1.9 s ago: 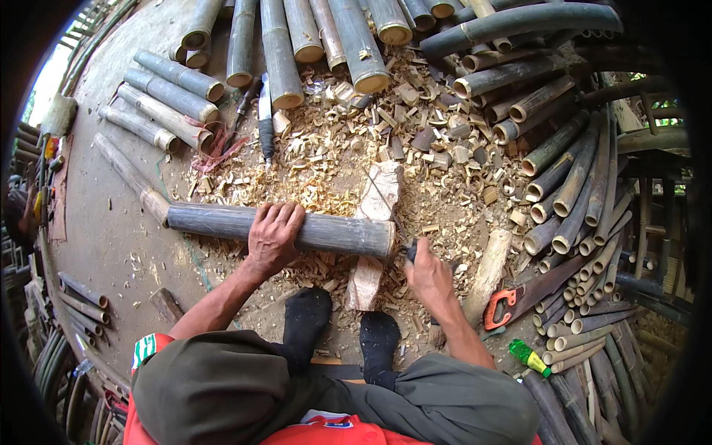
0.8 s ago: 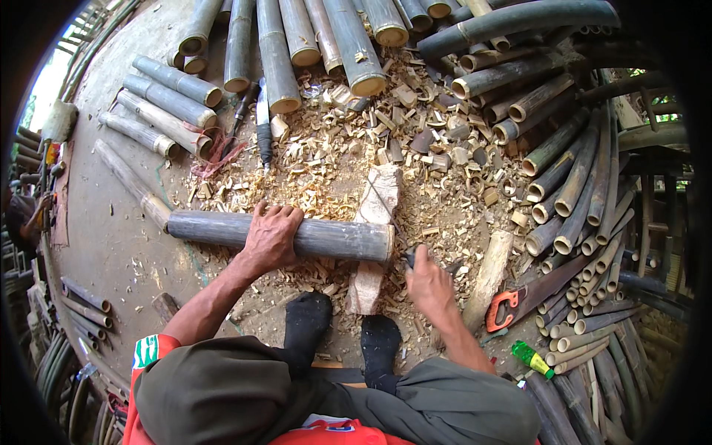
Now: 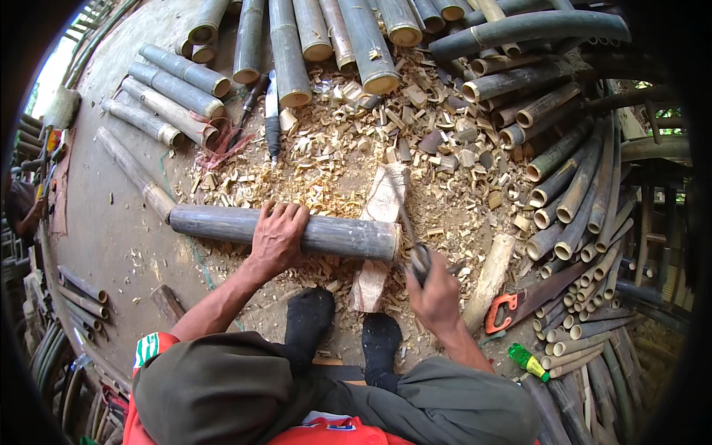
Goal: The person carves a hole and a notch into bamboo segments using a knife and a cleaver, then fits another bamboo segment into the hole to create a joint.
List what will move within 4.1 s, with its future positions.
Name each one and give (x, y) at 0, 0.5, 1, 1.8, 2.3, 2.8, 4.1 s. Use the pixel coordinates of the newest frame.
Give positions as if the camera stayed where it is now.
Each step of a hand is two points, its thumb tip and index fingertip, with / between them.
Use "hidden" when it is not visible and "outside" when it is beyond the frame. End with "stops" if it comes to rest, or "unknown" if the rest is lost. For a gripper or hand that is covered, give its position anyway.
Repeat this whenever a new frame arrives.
long knife with black handle: (407, 228) (404, 222) (407, 227) (401, 223) (405, 220) (418, 219) (521, 223)
left hand: (305, 245)/(304, 214) (308, 246)/(304, 212) (303, 233)/(303, 209) (301, 255)/(299, 216) (298, 244)/(299, 217) (301, 246)/(300, 216) (268, 246)/(265, 209)
right hand: (409, 268)/(422, 256) (414, 263)/(426, 255) (414, 263)/(426, 256) (409, 280)/(427, 257) (406, 276)/(428, 260) (409, 272)/(424, 255) (513, 243)/(523, 242)

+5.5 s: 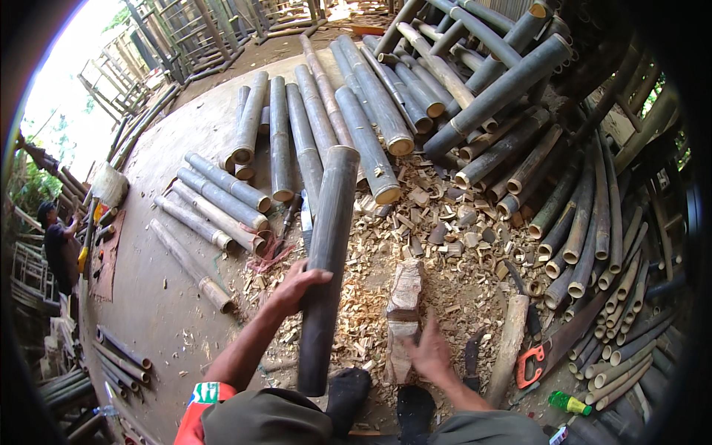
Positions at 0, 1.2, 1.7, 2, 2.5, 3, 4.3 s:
thick dark gray bamboo segment: (327, 270) (393, 311) (416, 332) (433, 340) stops
pale rough wooden block: (404, 320) (428, 293) (429, 273) (437, 274) stops
left hand: (331, 276)/(333, 267) (387, 313)/(397, 305) (417, 351)/(400, 330) (408, 356)/(407, 345) (389, 355)/(389, 349) stops
right hand: (409, 337)/(443, 310) (451, 315)/(463, 283) (455, 285)/(477, 252) (422, 340)/(454, 317) (460, 332)/(458, 326) (425, 357)/(449, 334) (440, 350)/(448, 337)

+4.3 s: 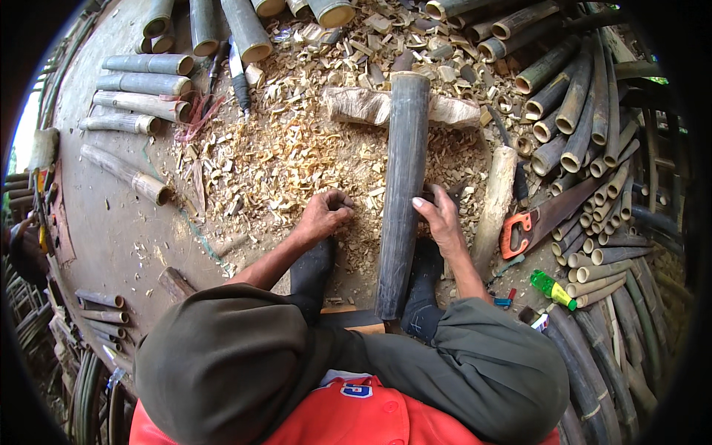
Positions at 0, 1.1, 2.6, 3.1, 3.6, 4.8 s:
left hand: (351, 212)/(350, 208) (349, 212)/(349, 206) (346, 213)/(348, 207) (345, 213)/(348, 206) (346, 212)/(349, 205) (350, 181)/(348, 156)
right hand: (414, 203)/(421, 187) (386, 208)/(424, 182) (400, 203)/(420, 180) (388, 210)/(425, 191) (406, 213)/(398, 195) (391, 218)/(406, 194)

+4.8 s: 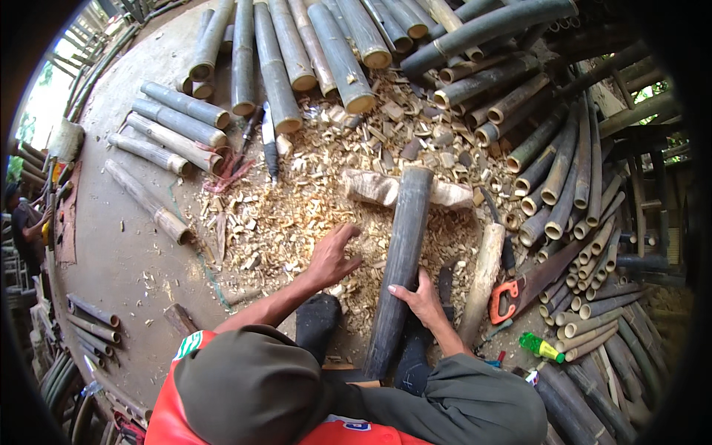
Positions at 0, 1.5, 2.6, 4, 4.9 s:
thick dark gray bamboo segment: (400, 273) (384, 271) (400, 255) stops
thick blue-gray bamboo segment: (339, 57) (339, 57) (339, 57) (291, 73) (310, 29)
left hand: (358, 253)/(358, 232) (397, 267)/(383, 253) (303, 14)/(304, 22) (307, 78)/(290, 81) (335, 106)/(316, 83)
right hand: (392, 288)/(406, 268) (469, 295)/(481, 287) (473, 293)/(484, 294) (472, 305)/(483, 302) (473, 304)/(487, 302)

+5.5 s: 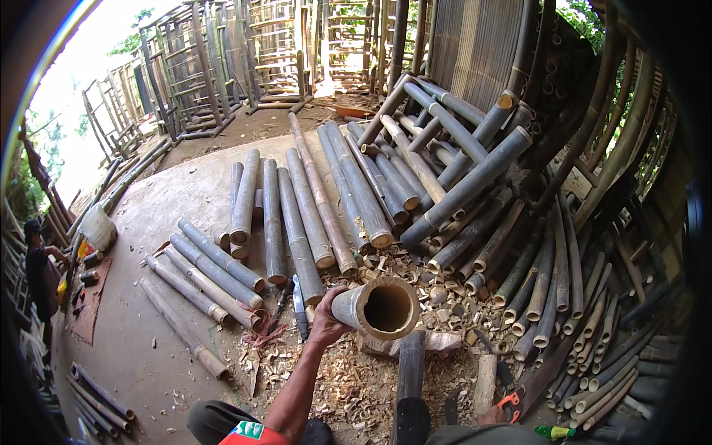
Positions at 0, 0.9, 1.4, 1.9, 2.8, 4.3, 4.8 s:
thick dark gray bamboo segment: (409, 387) (409, 387) (433, 347) (464, 258) (421, 388) (408, 396) (407, 399)
thick blue-gray bamboo segment: (365, 308) (281, 273) (242, 287) (282, 291) (262, 298) (357, 244) (357, 244)
left hand: (362, 324)/(348, 289) (294, 287)/(283, 272) (258, 296)/(246, 285) (285, 292)/(279, 285) (267, 296)/(261, 292) (415, 371)/(397, 372) (419, 390)/(404, 379)
right hand: (476, 417)/(489, 414) (430, 427)/(446, 414) (428, 389)/(440, 378) (473, 230)/(452, 230) (405, 430)/(429, 416) (471, 432)/(483, 431) (473, 431)/(485, 430)

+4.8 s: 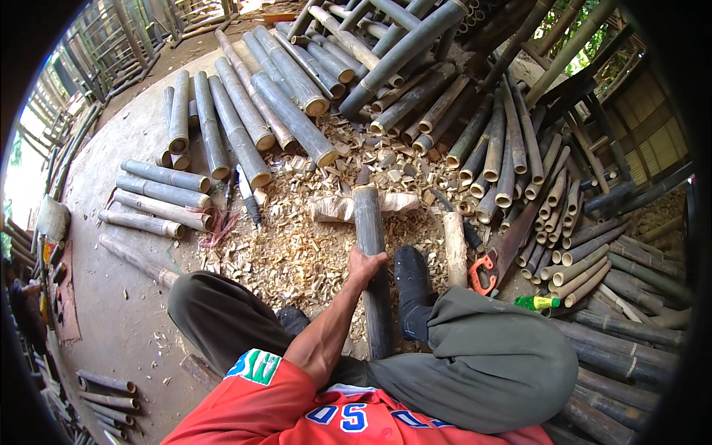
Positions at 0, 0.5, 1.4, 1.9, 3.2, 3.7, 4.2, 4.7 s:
thick dark gray bamboo segment: (375, 270) (367, 264) (372, 258) (370, 247) stops
pointed carving knife with dark wrapped handle: (248, 196) (248, 196) (248, 196) (248, 191) (402, 203) stops
slender weathered gray bamboo pole: (415, 98) (415, 98) (415, 98) (415, 98) (415, 98) (415, 98) (418, 97) (441, 112)
left hand: (385, 257)/(368, 249) (369, 233)/(364, 244) (295, 209)/(289, 208) (259, 211)/(238, 208) (297, 233)/(296, 220) (310, 244)/(307, 228) (325, 256)/(319, 239) (309, 242)/(307, 226)
right hand: (451, 300)/(464, 299) (456, 298)/(468, 298) (365, 253)/(377, 278) (415, 215)/(422, 207) (396, 233)/(415, 220) (425, 171)/(431, 170) (381, 123)/(384, 133) (430, 150)/(423, 151)

